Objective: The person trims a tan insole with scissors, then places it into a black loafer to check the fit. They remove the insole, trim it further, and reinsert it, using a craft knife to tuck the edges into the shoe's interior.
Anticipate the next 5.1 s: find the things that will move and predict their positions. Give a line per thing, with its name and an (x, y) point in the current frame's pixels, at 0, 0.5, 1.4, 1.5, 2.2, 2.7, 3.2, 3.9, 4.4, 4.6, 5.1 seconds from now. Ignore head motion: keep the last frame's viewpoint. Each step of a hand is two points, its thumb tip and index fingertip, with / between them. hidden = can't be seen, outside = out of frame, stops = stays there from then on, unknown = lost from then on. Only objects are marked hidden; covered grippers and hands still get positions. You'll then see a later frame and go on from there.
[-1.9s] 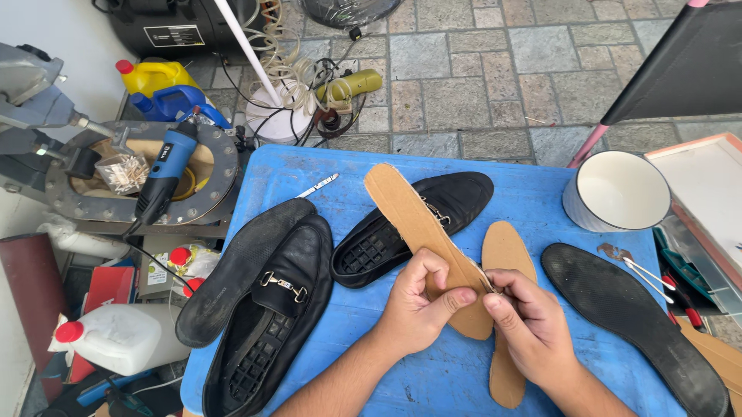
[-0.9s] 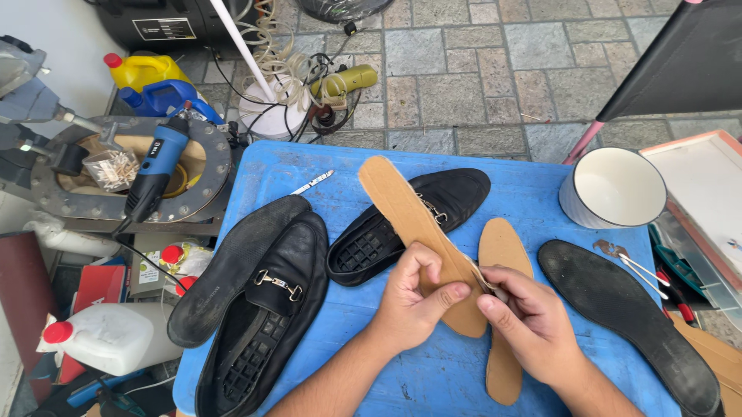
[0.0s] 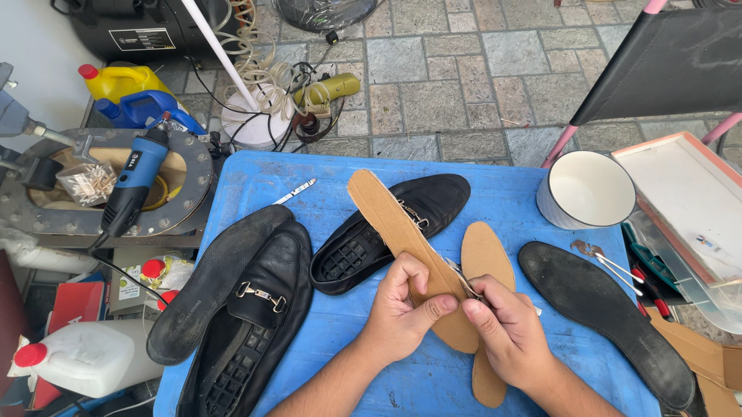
tan cardboard insole: (415, 255) (415, 255) (416, 254) (416, 253) (402, 256) (424, 250) (411, 247) (418, 254) (437, 297) (415, 320) (409, 299)
small black scissors: (473, 292) (474, 291) (476, 297) (476, 294) (499, 282) (524, 278) (468, 291) (518, 264) (556, 244) (531, 251) (556, 243)
left hand: (453, 300)/(419, 290) (457, 307)/(422, 294) (454, 305)/(422, 294) (455, 305)/(421, 294) (445, 298)/(418, 286) (453, 296)/(433, 289) (445, 289)/(416, 276) (449, 297)/(414, 284) (445, 321)/(425, 308) (427, 334)/(415, 321) (476, 327)/(442, 287)
right hand: (468, 303)/(466, 304) (470, 302)/(469, 304) (473, 306)/(461, 305) (472, 305)/(463, 306) (494, 296)/(475, 266) (501, 278)/(500, 280) (474, 300)/(454, 281) (463, 303)/(457, 299) (529, 245)/(533, 245) (509, 255)/(524, 249) (518, 263)/(540, 250)

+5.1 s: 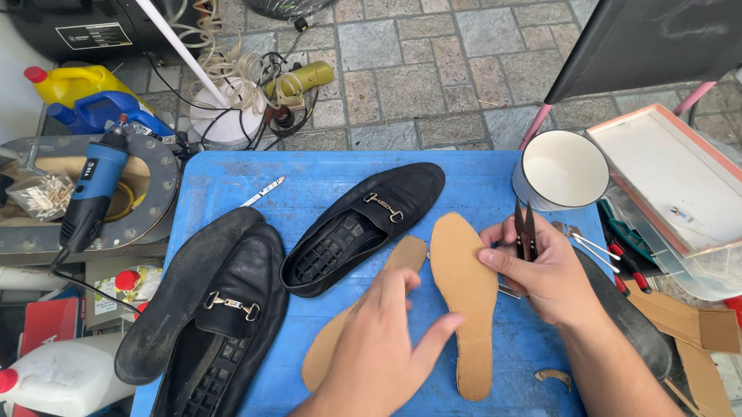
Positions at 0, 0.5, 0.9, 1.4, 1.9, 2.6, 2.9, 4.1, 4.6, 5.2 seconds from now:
tan cardboard insole: (468, 299) (409, 278) (416, 289) (410, 290) (406, 289) (380, 325) (369, 281) (365, 254) (362, 254) (374, 256)
small black scissors: (525, 235) (446, 276) (450, 285) (442, 282) (441, 287) (489, 285) (497, 282) (443, 296) stops
left hand: (448, 326)/(413, 287) (392, 262)/(397, 250) (399, 270)/(406, 259) (416, 279)/(413, 259) (411, 283)/(408, 265) (404, 285)/(414, 249) (403, 275)/(436, 283) (410, 286)/(389, 260) (408, 287)/(385, 262) (420, 293)/(401, 260)
right hand: (489, 257)/(510, 242) (460, 282)/(434, 285) (456, 284)/(432, 285) (444, 291)/(434, 288) (440, 299)/(435, 289) (458, 311)/(462, 258) (454, 289)/(466, 283) (441, 309)/(437, 297) stops

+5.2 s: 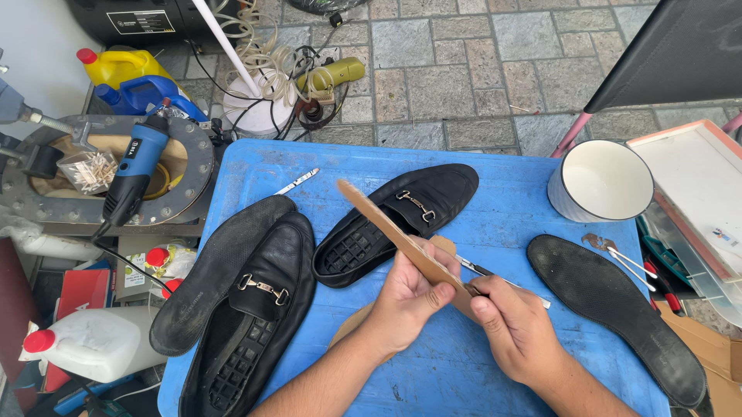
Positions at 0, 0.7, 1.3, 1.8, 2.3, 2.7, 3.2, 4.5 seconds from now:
tan cardboard insole: (397, 303) (397, 303) (397, 303) (397, 303) (397, 303) (397, 303) (397, 303) (398, 326)
tan cardboard insole: (408, 248) (406, 248) (412, 246) (401, 299) (474, 300) (477, 310) (460, 322) (500, 258)
small black scissors: (475, 291) (478, 297) (477, 293) (509, 277) (529, 258) (527, 260) (512, 246) (548, 257)
left hand: (454, 288)/(436, 254) (454, 289)/(431, 259) (456, 288)/(438, 256) (453, 295)/(429, 281) (425, 273)/(453, 267) (431, 269)/(449, 246) (448, 274)/(446, 250) (419, 358)/(421, 330)
right hand: (475, 303)/(472, 294) (472, 307)/(471, 295) (475, 304)/(470, 293) (518, 268)/(503, 254) (489, 266)/(487, 253) (491, 262)/(488, 250) (511, 256)/(515, 229) (454, 353)/(424, 333)

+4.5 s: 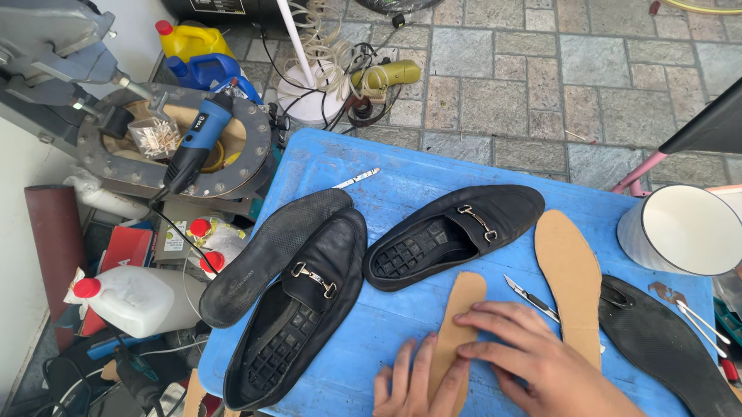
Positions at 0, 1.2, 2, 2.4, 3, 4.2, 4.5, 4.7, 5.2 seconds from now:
tan cardboard insole: (454, 345) (573, 260) (601, 254) (558, 258) (578, 368) (584, 300) (572, 301) (574, 300) (585, 310)
black loafer with metal buckle: (453, 235) (455, 237) (465, 286) (469, 299) (482, 275) (476, 293) (475, 292) (472, 292) (481, 302)
left hand: (450, 375)/(456, 347) (403, 286)/(387, 279) (443, 269)/(459, 215) (441, 280)/(473, 231) (482, 265)/(477, 229) (479, 323)/(481, 244) (442, 348)/(481, 246) (444, 343)/(491, 260) (451, 336)/(450, 332)
right hand: (494, 378)/(465, 353) (575, 298)/(604, 306) (524, 338)/(553, 260) (520, 340)/(523, 262) (599, 397)/(577, 336) (562, 336)/(539, 277) (550, 331)/(525, 279) (543, 327)/(517, 277) (557, 336)/(533, 288)

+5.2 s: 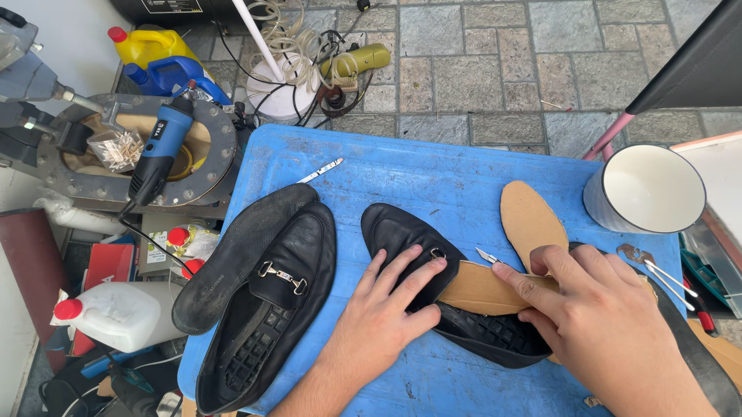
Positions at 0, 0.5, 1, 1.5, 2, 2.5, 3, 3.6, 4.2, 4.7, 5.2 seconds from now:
tan cardboard insole: (516, 291) (507, 293) (494, 295) (484, 297) (467, 295) (474, 300) (466, 300) (452, 297) (466, 304) (462, 299) (487, 297)
black loafer with metal buckle: (452, 286) (455, 287) (451, 289) (450, 288) (444, 290) (446, 287) (443, 287) (439, 287) (440, 288) (438, 282) (443, 281)
left hand: (424, 322)/(423, 318) (423, 313)/(427, 306) (423, 327)/(435, 225) (433, 332)/(441, 225) (433, 332)/(439, 225) (430, 329)/(437, 225) (430, 329)/(437, 223) (432, 329)/(437, 219) (432, 333)/(443, 231) (432, 328)/(443, 232) (434, 335)/(440, 230)
right hand: (527, 312)/(499, 267) (516, 326)/(493, 269) (510, 327)/(490, 269) (493, 324)/(475, 264) (472, 323)/(469, 265) (479, 332)/(465, 264) (465, 321)/(455, 266) (464, 297)/(449, 264) (479, 332)/(471, 276) (472, 332)/(473, 272) (527, 347)/(525, 276)

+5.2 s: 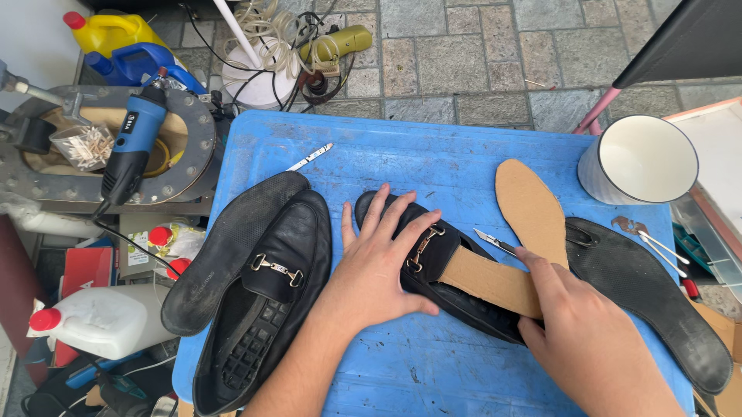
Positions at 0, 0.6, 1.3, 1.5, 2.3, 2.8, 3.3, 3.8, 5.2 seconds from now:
tan cardboard insole: (487, 280) (500, 288) (487, 288) (477, 285) (474, 292) (487, 294) (493, 298) (499, 296) (393, 288)
black loafer with metal buckle: (443, 266) (442, 271) (447, 268) (443, 266) (440, 268) (440, 270) (440, 268) (444, 266) (401, 266)
left hand: (435, 322)/(437, 215) (470, 298)/(500, 265) (460, 292)/(459, 288) (447, 309)/(440, 305) (440, 308)/(458, 280) (468, 321)/(476, 310) (464, 314)/(485, 274) (470, 311)/(486, 268) (404, 315)/(374, 259)
right hand: (529, 328)/(524, 258) (537, 315)/(529, 260) (534, 318)/(528, 292) (506, 324)/(513, 295) (495, 300)/(493, 281) (517, 307)/(497, 272) (518, 308)/(497, 271) (537, 297)/(529, 285) (427, 376)/(408, 336)

